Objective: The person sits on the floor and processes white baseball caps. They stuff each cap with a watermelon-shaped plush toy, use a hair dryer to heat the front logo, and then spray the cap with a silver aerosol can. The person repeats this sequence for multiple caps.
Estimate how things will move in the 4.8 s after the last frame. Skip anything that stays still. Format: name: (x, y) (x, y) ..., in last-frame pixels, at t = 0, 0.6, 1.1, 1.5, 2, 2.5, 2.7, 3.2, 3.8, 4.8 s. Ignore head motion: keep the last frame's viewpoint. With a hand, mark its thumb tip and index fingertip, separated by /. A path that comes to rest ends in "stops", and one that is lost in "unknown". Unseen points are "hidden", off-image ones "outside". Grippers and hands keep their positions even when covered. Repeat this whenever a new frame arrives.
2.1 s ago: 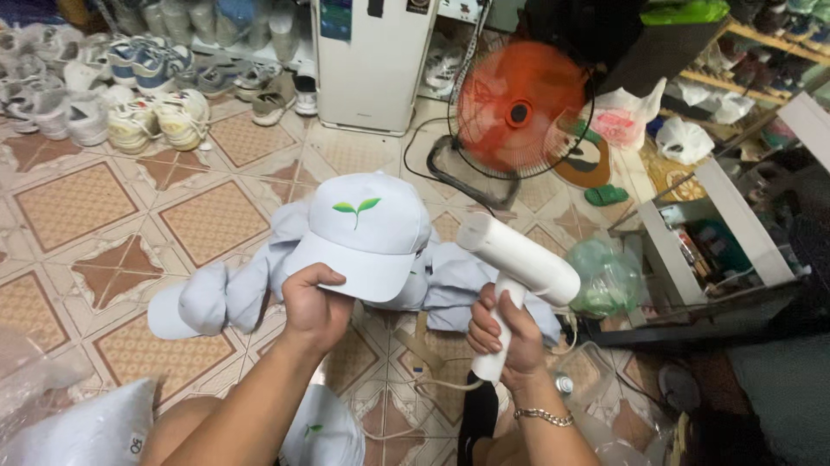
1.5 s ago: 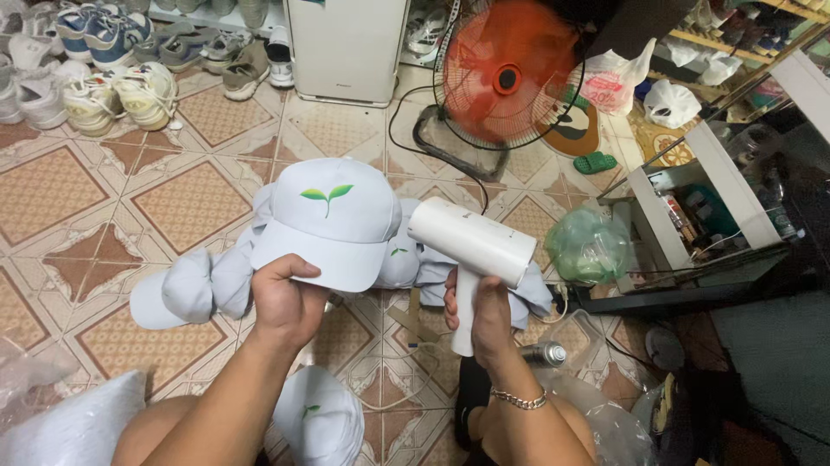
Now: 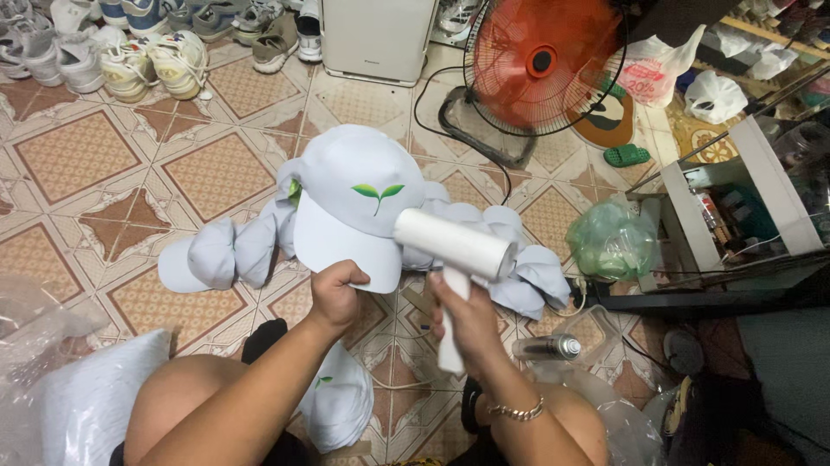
white baseball cap with green sprout logo: (355, 203) (361, 208) (361, 216) (364, 220) (360, 213) (362, 214) (361, 217) (364, 209) stops
white hair dryer: (454, 255) (465, 253) (462, 253) (454, 260) (461, 249) (461, 257) (482, 246) (458, 262) (474, 249) (447, 270)
watermelon plush toy: (294, 189) (301, 196) (306, 203) (307, 207) (304, 202) (304, 195) hidden hidden hidden hidden
left hand: (361, 273)/(365, 282) (364, 273)/(366, 283) (368, 277)/(371, 287) (378, 283)/(379, 290) (389, 286)/(389, 288) (365, 281)/(366, 293) (352, 279)/(356, 281) (346, 274)/(360, 261) (346, 273)/(359, 260) (344, 271)/(362, 253)
right hand: (433, 278)/(434, 293) (433, 275)/(438, 282) (432, 280)/(439, 289) (430, 282)/(442, 282) (431, 279)/(436, 290) (440, 281)/(447, 280) (447, 277)/(456, 282) (429, 291)/(437, 289) (440, 281)/(452, 282) (427, 292)/(435, 294)

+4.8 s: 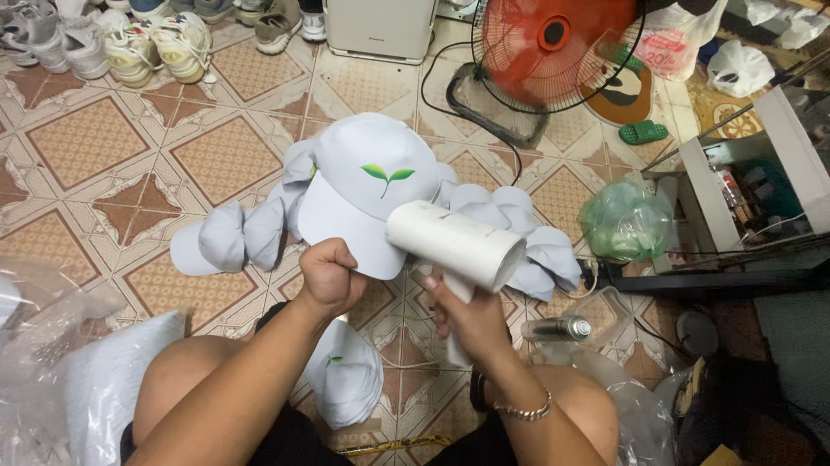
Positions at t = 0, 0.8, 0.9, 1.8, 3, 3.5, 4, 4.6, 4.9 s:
white baseball cap with green sprout logo: (370, 190) (381, 213) (382, 211) (369, 206) (361, 191) (363, 191) (373, 203) (395, 190) (397, 193)
white hair dryer: (455, 252) (508, 220) (518, 211) (475, 247) (478, 234) (465, 249) (497, 226) (491, 222) (503, 220)
watermelon plush toy: hidden hidden hidden hidden hidden hidden (316, 174) (365, 155) (367, 151)
left hand: (351, 254)/(369, 236) (343, 264)/(357, 255) (343, 264)/(356, 256) (336, 256)/(361, 217) (341, 262)/(352, 241) (353, 271)/(348, 280) (355, 272)/(351, 285) (369, 259)/(377, 222) (352, 268)/(364, 247)
right hand: (435, 275)/(444, 277) (482, 259)/(494, 251) (486, 252)/(498, 247) (462, 280)/(470, 244) (447, 268)/(457, 272) (439, 273)/(447, 276) (459, 258)/(471, 262) (471, 255)/(477, 257) (475, 249)/(481, 257)

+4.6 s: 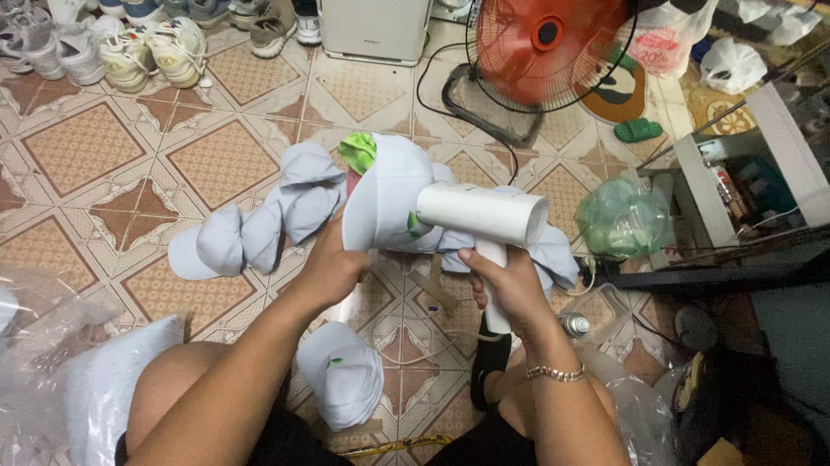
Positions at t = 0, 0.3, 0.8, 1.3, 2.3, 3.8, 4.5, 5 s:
white baseball cap with green sprout logo: (388, 193) (389, 196) (393, 200) (394, 209) (388, 212) (380, 195) stops
white hair dryer: (484, 224) (495, 222) (483, 239) (478, 230) (456, 250) (496, 224) (484, 228) (475, 238)
watermelon plush toy: (358, 158) (360, 155) (366, 168) (360, 192) (358, 195) (353, 146) (349, 145) (348, 151)
left hand: (362, 261)/(370, 225) (345, 270)/(358, 250) (362, 272)/(372, 250) (370, 276)/(388, 230) (366, 277)/(383, 235) (331, 271)/(358, 232) (324, 268)/(353, 231) (326, 273)/(355, 223)
right hand: (464, 257)/(470, 259) (468, 251)/(474, 258) (462, 265)/(468, 262) (448, 267)/(463, 266) (446, 284)/(453, 251) (471, 265)/(480, 264) (474, 277)/(483, 270) (470, 280)/(479, 269)

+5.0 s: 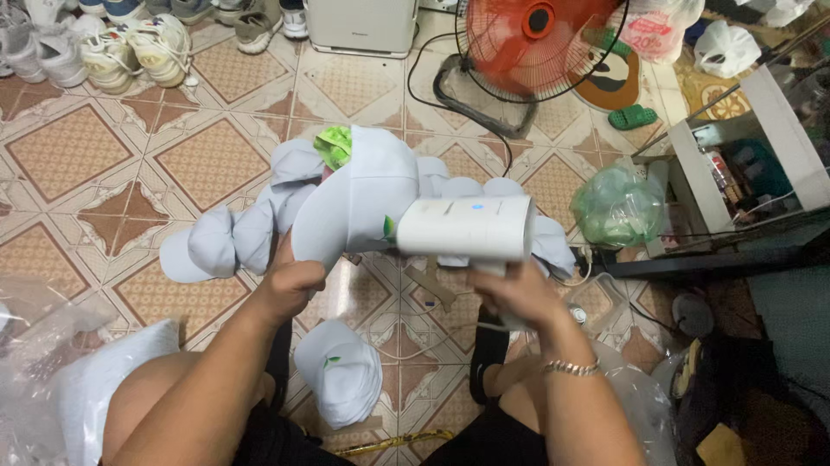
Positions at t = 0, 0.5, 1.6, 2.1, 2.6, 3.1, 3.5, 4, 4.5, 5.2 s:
white baseball cap with green sprout logo: (364, 193) (369, 201) (351, 211) (347, 200) (366, 203) (400, 214) (395, 217) (348, 192) (340, 187) (340, 192)
white hair dryer: (467, 232) (494, 212) (449, 236) (464, 225) (537, 205) (533, 206) (505, 206) (444, 234) (462, 220) (471, 220)
left hand: (316, 273)/(344, 221) (309, 270)/(343, 218) (327, 246)/(351, 207) (319, 250)/(339, 206) (294, 225)/(327, 194) (375, 255)/(387, 225) (368, 247)/(391, 225) (351, 221)/(371, 213) (343, 223)/(365, 214) (320, 214)/(351, 202)
right hand: (463, 275)/(472, 263) (477, 260)/(486, 253) (444, 266)/(455, 240) (434, 260)/(443, 249) (484, 224)/(490, 226) (481, 227)/(487, 229) (470, 228)/(471, 231) (434, 273)/(442, 243) (444, 264)/(454, 247) (447, 274)/(458, 264)

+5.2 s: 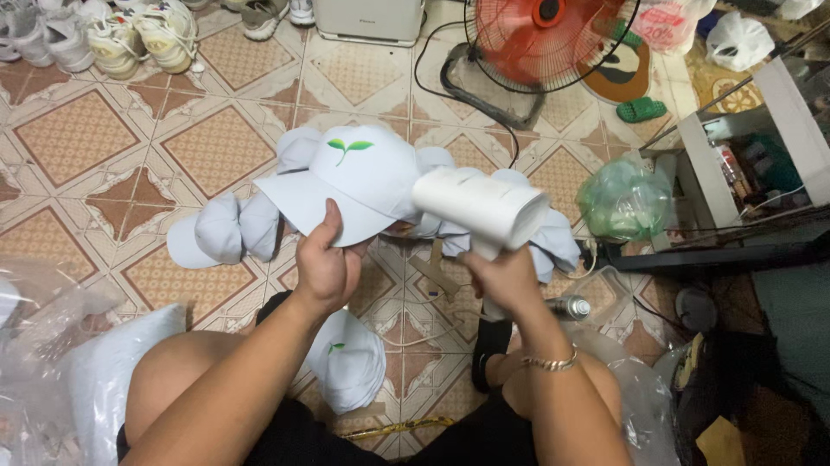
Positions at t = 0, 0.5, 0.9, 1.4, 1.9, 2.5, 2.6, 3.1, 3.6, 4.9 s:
white baseball cap with green sprout logo: (348, 181) (348, 175) (349, 173) (346, 169) (380, 179) (388, 202) (369, 194) (351, 182) (343, 182) (356, 186)
white hair dryer: (480, 212) (457, 230) (454, 232) (471, 216) (566, 197) (507, 205) (518, 204) (479, 208) (450, 234) (501, 198)
watermelon plush toy: hidden hidden hidden hidden (388, 234) (377, 245) (368, 241) (364, 237) (363, 239) (351, 242)
left hand: (327, 204)/(359, 191) (306, 193)/(340, 170) (306, 194)/(341, 171) (301, 195)/(338, 172) (271, 168)/(338, 154) (360, 193)/(364, 191) (350, 185)/(354, 187) (345, 187)/(342, 178) (342, 189)/(339, 180) (329, 188)/(346, 179)
right hand: (454, 266)/(465, 256) (444, 255)/(468, 228) (441, 266)/(456, 244) (437, 270)/(446, 268) (516, 223)/(517, 220) (476, 233)/(487, 222) (481, 231)/(487, 230) (451, 257)/(461, 242) (446, 259)/(458, 230) (480, 238)/(492, 233)

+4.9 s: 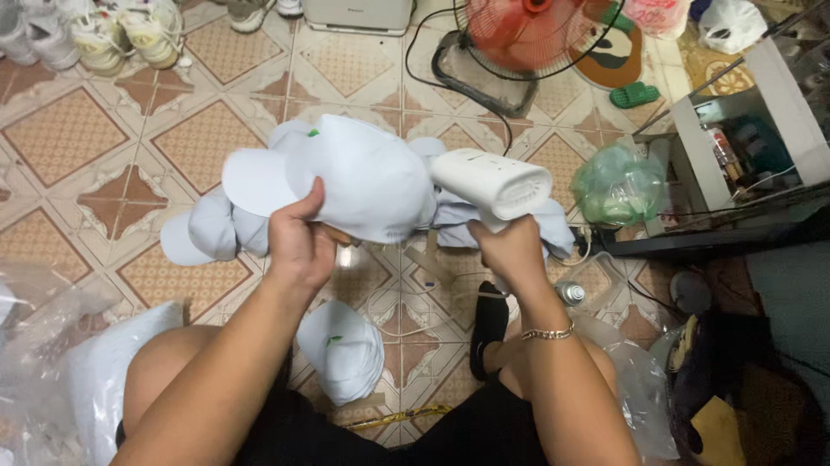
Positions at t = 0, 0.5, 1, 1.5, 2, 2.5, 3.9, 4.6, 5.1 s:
white baseball cap with green sprout logo: (344, 179) (399, 205) (420, 189) (387, 178) (396, 178) (359, 166) (342, 158) (357, 163) (354, 162)
white hair dryer: (492, 186) (514, 204) (539, 214) (538, 222) (526, 221) (521, 204) (488, 205) (484, 207) (463, 219)
watermelon plush toy: (340, 236) (421, 266) (397, 222) (309, 209) (324, 169) (274, 155) (309, 180) (326, 177) (328, 177)
left hand: (315, 181)/(333, 172) (323, 165)/(373, 170) (351, 197)/(397, 195) (291, 177)/(352, 156) (315, 188)/(353, 165) (287, 173)/(318, 150) (338, 186)/(305, 164) (353, 191)/(317, 165) (351, 193)/(312, 167)
right hand: (471, 228)/(484, 223) (470, 225)/(469, 224) (461, 233)/(478, 226) (483, 233)/(478, 219) (465, 234)/(484, 236) (481, 221)/(483, 228) (451, 241)/(457, 243) (452, 247)/(460, 252) (445, 249)/(452, 244)

